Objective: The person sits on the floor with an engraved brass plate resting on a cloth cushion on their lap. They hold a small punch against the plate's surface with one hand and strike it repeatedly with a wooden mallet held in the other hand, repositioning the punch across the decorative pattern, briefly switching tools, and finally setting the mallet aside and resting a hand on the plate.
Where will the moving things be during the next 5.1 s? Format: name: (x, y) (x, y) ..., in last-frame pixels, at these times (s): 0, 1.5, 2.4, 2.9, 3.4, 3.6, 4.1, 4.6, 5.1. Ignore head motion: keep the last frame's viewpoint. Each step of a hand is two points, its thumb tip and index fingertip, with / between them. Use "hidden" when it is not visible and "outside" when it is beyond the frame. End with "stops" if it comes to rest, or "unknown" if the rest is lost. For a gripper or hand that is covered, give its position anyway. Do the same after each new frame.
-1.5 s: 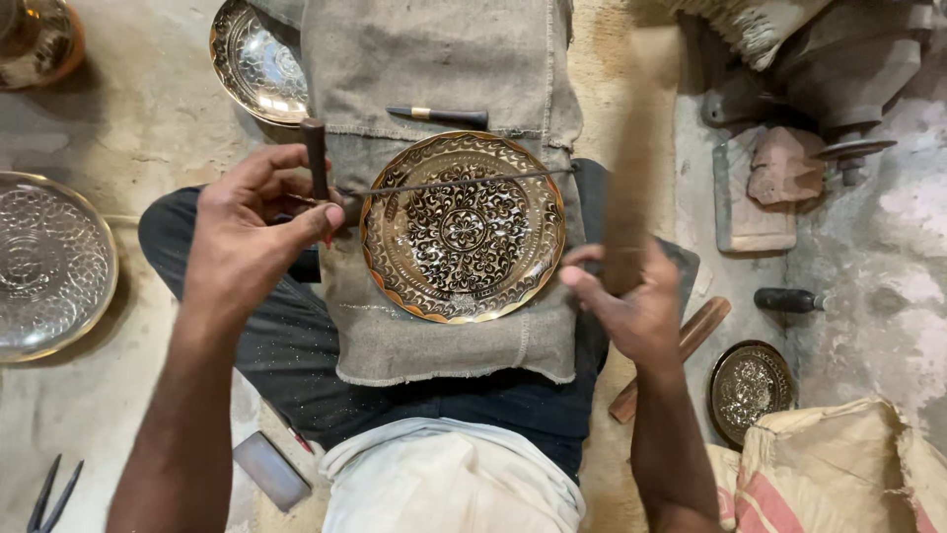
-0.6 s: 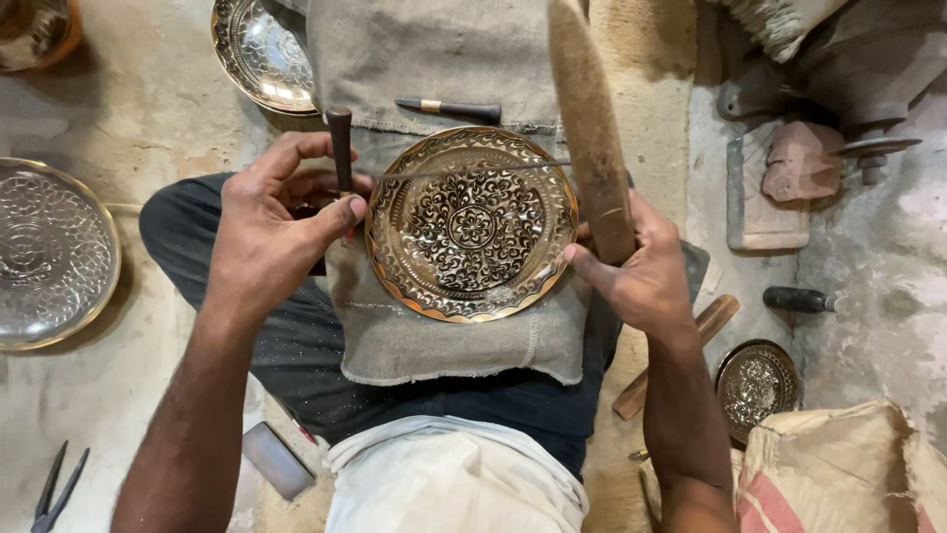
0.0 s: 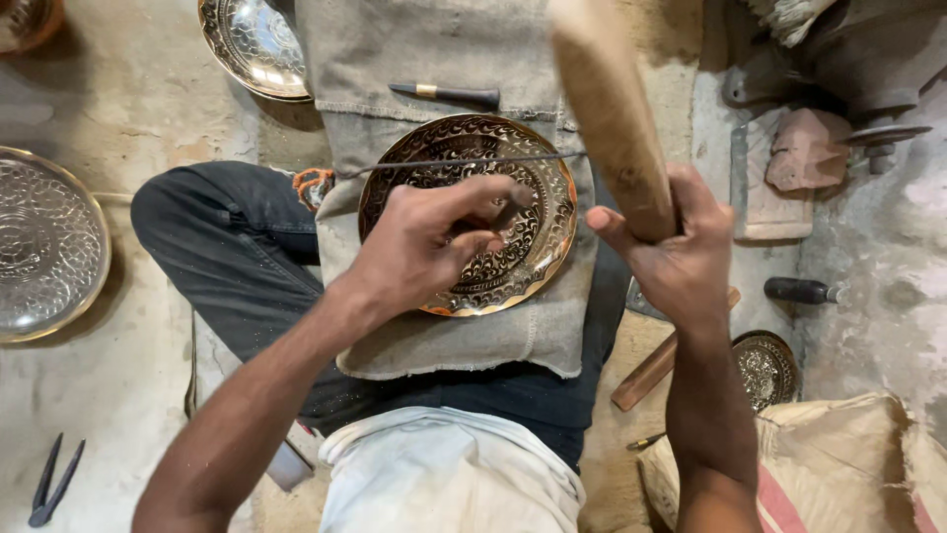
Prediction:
engraved brass plate: (468, 215) (468, 215) (468, 215) (468, 215) (468, 215) (468, 215) (466, 222) (635, 267) (826, 372)
wooden mallet stick: (613, 116) (566, 182) (674, 135) (594, 196) (574, 355) stops
metal punch with red tip: (507, 210) (514, 215) (529, 202) (516, 215) (270, 125) (335, 154) (338, 103) (322, 61) (275, 36)
left hand: (503, 237)/(522, 183) (476, 225)/(536, 176) (482, 223)/(529, 171) (492, 229)/(542, 183) (305, 160)/(269, 92) (345, 190)/(326, 110) (345, 144)/(331, 65) (340, 107)/(318, 34) (296, 72)/(269, 3)
right hand: (589, 214)/(633, 188) (646, 228)/(647, 205) (666, 234)/(666, 199) (683, 258)/(682, 231) (625, 305)/(621, 300) (602, 273)/(603, 260) (551, 257)/(554, 233) (681, 306)/(675, 278) (728, 340)/(713, 331)

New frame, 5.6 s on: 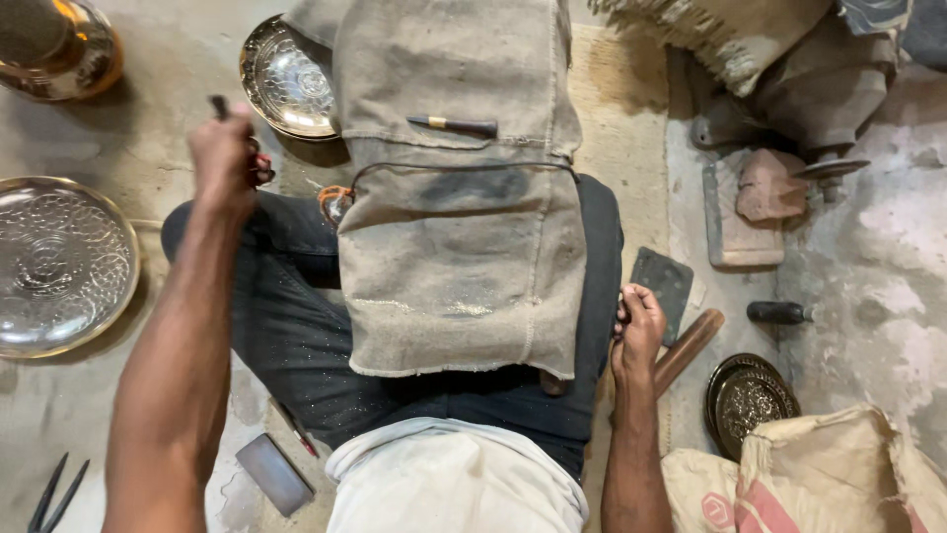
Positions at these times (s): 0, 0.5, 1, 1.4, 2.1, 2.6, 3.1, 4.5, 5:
engraved brass plate: (293, 78) (291, 64) (140, 51) (453, 207) (468, 158) stops
metal punch with red tip: (231, 124) (249, 88) (58, 146) (356, 231) (252, 256) hidden hidden hidden hidden
thin black cord: (463, 166) (463, 166) (470, 147) (553, 129) (410, 63) stops
left hand: (251, 93)/(249, 116) (288, 81)/(274, 105) (130, 146)/(140, 193) (381, 235)/(378, 243) (283, 267)/(266, 272) (336, 521)/(351, 514) (337, 513)/(350, 501) (340, 410)/(348, 402) (318, 352)/(326, 355)
right hand: (628, 284)/(624, 287) (630, 277)/(627, 276) (603, 169)/(607, 152) (564, 151)/(574, 152) (605, 190)/(613, 173) (627, 448)/(623, 452) (629, 458)/(624, 460) (591, 411)/(585, 416) (606, 352)/(600, 356)

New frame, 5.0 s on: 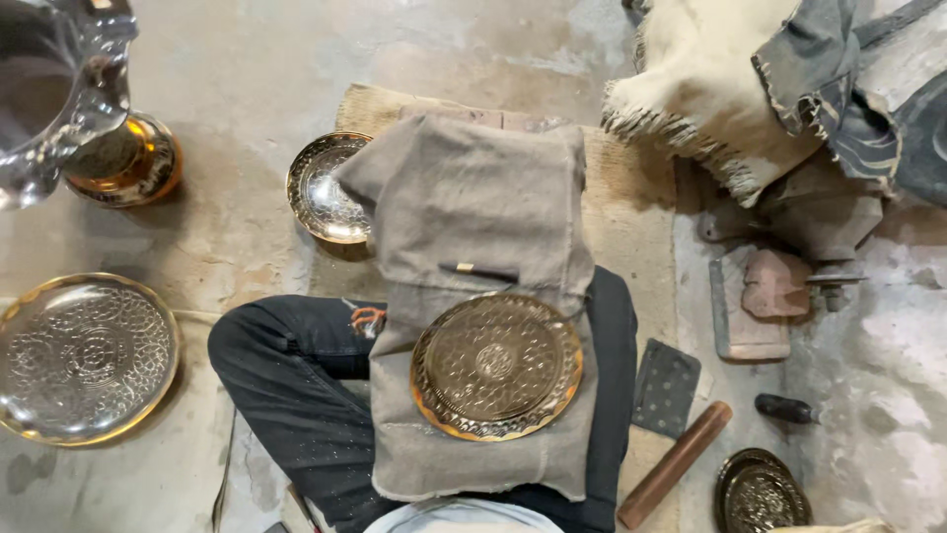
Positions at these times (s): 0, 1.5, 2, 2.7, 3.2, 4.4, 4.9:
metal punch with red tip: hidden hidden hidden (166, 499) (287, 434) (322, 371) (421, 334)
left hand: (345, 490)/(352, 490) (301, 485)/(285, 475) (272, 487)/(288, 476) (158, 511)/(146, 471) (296, 450)/(282, 401) (331, 385)/(319, 340) (448, 380)/(439, 319)
right hand: (610, 488)/(604, 488) (624, 421)/(623, 409) (429, 479)/(414, 452) (364, 435)/(361, 407) (476, 482)/(471, 455) (483, 496)/(474, 466) (525, 495)/(515, 468)

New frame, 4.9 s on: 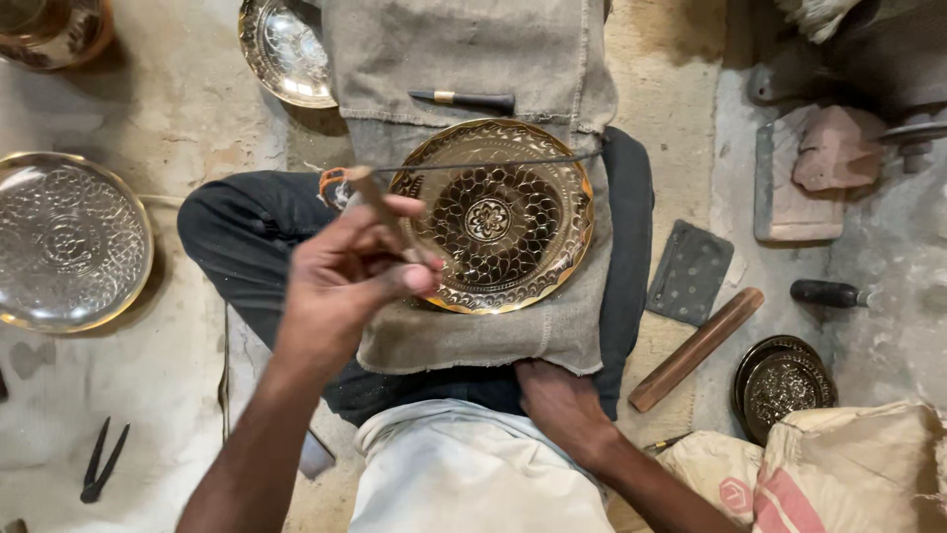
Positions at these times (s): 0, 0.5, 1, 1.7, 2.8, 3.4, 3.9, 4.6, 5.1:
wooden mallet stick: hidden hidden (773, 226) (638, 136) (582, 121) (595, 142) (593, 149) (595, 108) (579, 167)
metal punch with red tip: (392, 219) (497, 202) (512, 196) (516, 196) (518, 183) (525, 182) (522, 190) (529, 186) (517, 198)
left hand: (426, 270)/(414, 202) (509, 248)/(513, 193) (512, 236)/(514, 169) (503, 225)/(526, 160) (509, 227)/(521, 150) (514, 226)/(530, 147) (517, 228)/(524, 167) (504, 221)/(528, 159) (492, 218)/(522, 172)
right hand: (530, 393)/(521, 368) (610, 351)/(618, 330) (877, 277)/(872, 294) (696, 273)/(734, 199) (696, 228)/(715, 142) (685, 224)/(694, 144) (698, 226)/(725, 134) (698, 243)/(711, 161) (685, 262)/(692, 189)

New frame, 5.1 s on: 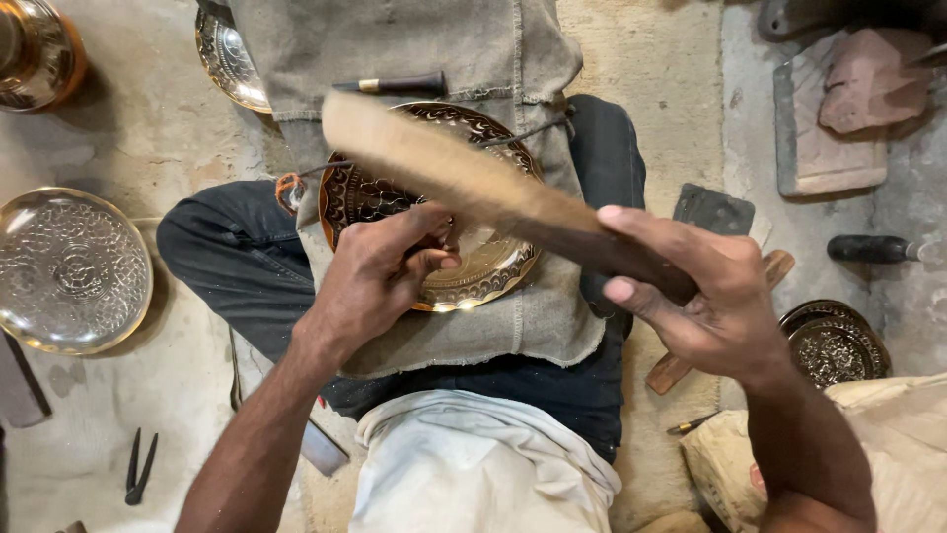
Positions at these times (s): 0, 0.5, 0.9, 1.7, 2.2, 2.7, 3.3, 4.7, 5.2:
wooden mallet stick: (511, 195) (495, 162) (450, 169) (463, 119) (523, 102) (546, 94) (474, 122) (735, 103) (682, 145)
metal punch with red tip: (451, 232) (424, 211) (420, 217) (429, 208) (434, 208) (439, 207) (439, 207) (479, 221) (486, 210)
left hand: (431, 253)/(450, 209) (415, 247)/(426, 186) (411, 242)/(421, 200) (411, 248)/(425, 186) (417, 251)/(434, 186) (413, 245)/(438, 180) (402, 246)/(431, 184) (467, 259)/(487, 199) (463, 254)/(478, 195)
right hand: (608, 289)/(606, 217) (593, 273)/(605, 180) (556, 228)/(545, 139) (578, 230)/(582, 136) (577, 230)/(594, 123) (581, 232)/(575, 164) (582, 264)/(582, 179) (623, 239)/(654, 188) (619, 228)/(633, 211)

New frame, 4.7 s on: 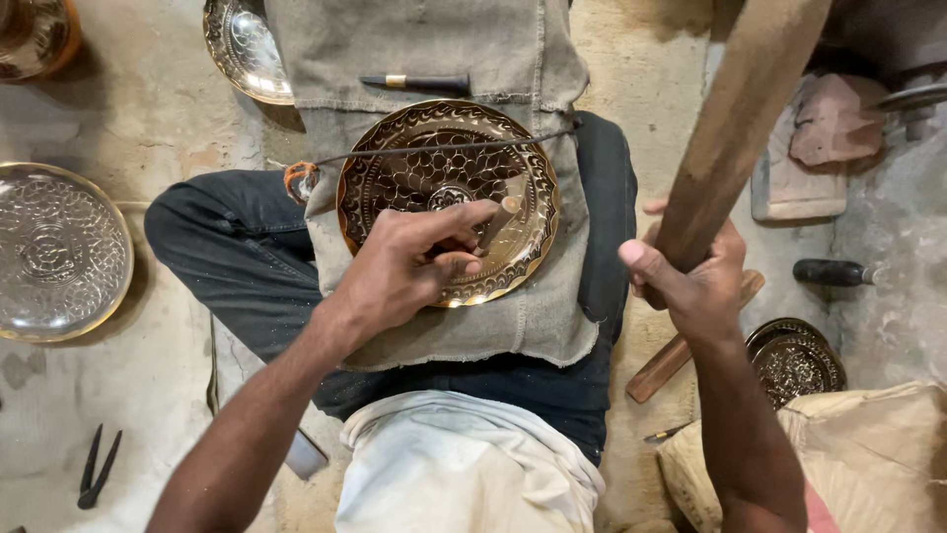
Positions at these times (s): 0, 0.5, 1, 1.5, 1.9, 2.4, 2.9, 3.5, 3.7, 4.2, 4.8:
wooden mallet stick: (732, 133) (683, 167) (688, 101) (502, 169) (500, 151) (491, 147) (493, 133) (540, 158) (626, 95) (513, 130) (537, 140)
metal punch with red tip: (497, 225) (503, 216) (463, 205) (462, 214) (461, 206) (465, 206) (471, 210) (468, 209) stops
left hand: (483, 261)/(507, 205) (477, 256)/(496, 201) (454, 247)/(462, 181) (446, 243)/(459, 186) (459, 245)/(462, 179) (461, 247)/(471, 184) (446, 253)/(468, 190) (474, 247)/(474, 184) (470, 238)/(473, 182) (457, 235)/(462, 175) (461, 237)/(461, 175)
right hand: (626, 250)/(655, 205) (621, 240)/(635, 224) (605, 202)/(626, 159) (618, 210)/(613, 168) (615, 207)/(613, 175) (610, 209)/(604, 167) (624, 226)/(609, 172) (639, 256)/(628, 153) (673, 220)/(725, 98) (620, 231)/(615, 138) (640, 235)/(632, 151)

